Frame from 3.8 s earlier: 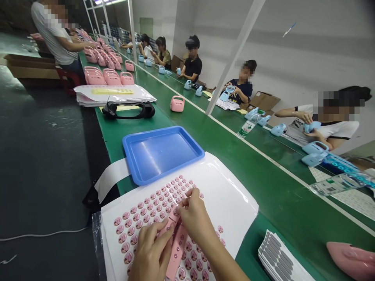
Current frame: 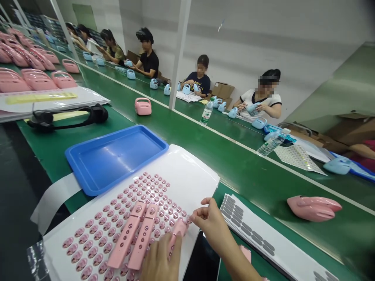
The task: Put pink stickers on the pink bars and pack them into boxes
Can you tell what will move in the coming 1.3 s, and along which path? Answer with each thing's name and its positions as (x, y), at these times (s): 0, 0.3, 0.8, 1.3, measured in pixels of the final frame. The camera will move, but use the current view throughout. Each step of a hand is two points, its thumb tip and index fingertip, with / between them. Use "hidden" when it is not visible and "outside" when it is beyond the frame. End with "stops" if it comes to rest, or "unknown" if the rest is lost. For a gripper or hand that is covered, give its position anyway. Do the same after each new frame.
round pink sticker: (189, 220) (182, 225) (178, 227) (178, 228)
left hand: (167, 248)/(179, 237) (169, 248)/(172, 237) stops
right hand: (193, 215)/(201, 204) (186, 223)/(193, 212) (184, 224)/(186, 213) (185, 224)/(185, 213)

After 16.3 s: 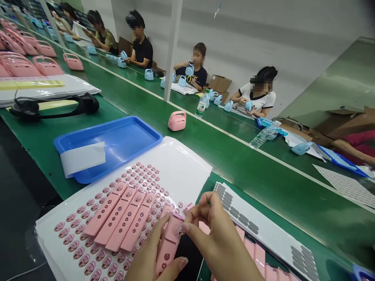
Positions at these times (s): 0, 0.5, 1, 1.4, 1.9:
round pink sticker: (181, 229) (177, 233) (177, 234) (178, 236) (171, 227)
right hand: (189, 226)/(199, 212) (184, 228)/(190, 216) (186, 229)/(188, 218) (188, 233)/(188, 219) (192, 214)/(197, 215)

